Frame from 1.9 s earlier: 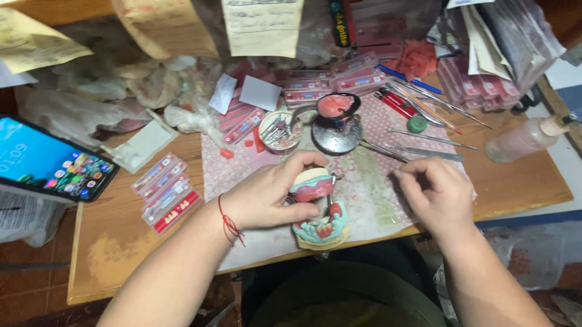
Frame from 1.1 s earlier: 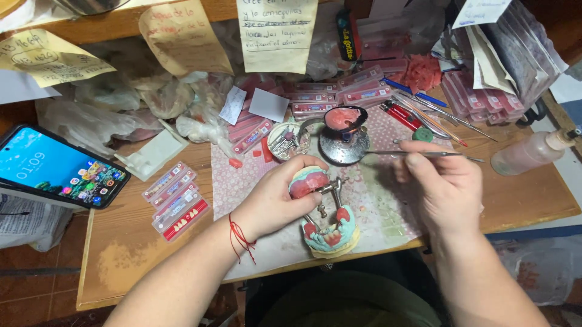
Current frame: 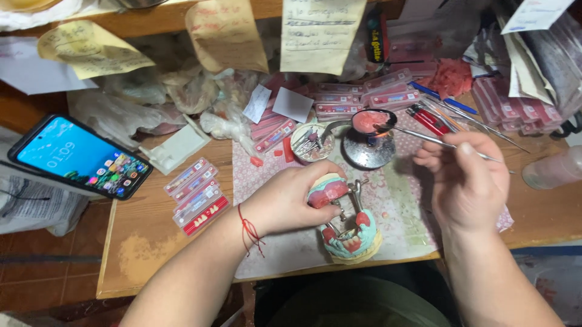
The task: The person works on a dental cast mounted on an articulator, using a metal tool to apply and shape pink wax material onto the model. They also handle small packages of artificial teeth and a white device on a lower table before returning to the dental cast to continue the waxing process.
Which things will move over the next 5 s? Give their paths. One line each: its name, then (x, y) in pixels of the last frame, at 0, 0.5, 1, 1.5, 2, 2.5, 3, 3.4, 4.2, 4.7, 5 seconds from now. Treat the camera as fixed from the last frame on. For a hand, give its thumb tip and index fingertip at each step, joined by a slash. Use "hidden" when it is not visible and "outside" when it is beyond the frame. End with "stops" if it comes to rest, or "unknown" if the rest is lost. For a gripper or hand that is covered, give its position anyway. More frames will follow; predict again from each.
metal wax spatula: (438, 142) (393, 212) (390, 224) (428, 179) (431, 140) (423, 181) (389, 213) (385, 215) (385, 220) (392, 219) (393, 226)
right hand: (458, 146)/(448, 141) (410, 225)/(397, 212) (402, 238)/(389, 224) (450, 198)/(438, 177) (442, 136)/(431, 133) (435, 183)/(418, 179) (400, 222)/(384, 210) (392, 226)/(378, 213) (391, 230)/(376, 217) (399, 228)/(385, 214) (398, 236)/(386, 222)

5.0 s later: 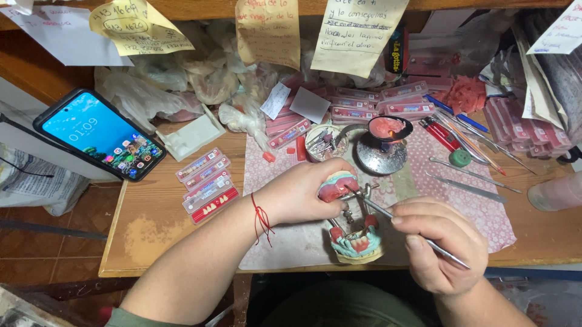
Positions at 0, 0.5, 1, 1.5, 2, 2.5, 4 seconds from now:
metal wax spatula: (407, 227) (407, 230) (451, 153) (453, 151) (410, 211) (404, 216) (405, 223)
right hand: (412, 238)/(399, 223) (412, 242)/(398, 229) (465, 150)/(450, 147) (467, 150)/(454, 145) (424, 221)/(406, 208) (413, 226)/(398, 211) (413, 234)/(397, 219)

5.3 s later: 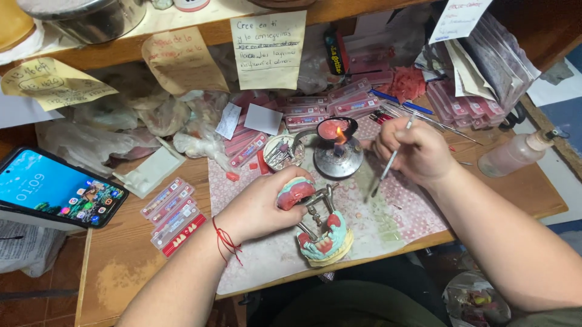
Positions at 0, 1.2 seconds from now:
metal wax spatula: (394, 155) (407, 180)
round metal alcohol burner: (338, 158) (348, 166)
right hand: (399, 137)/(397, 149) (408, 182)/(402, 176)

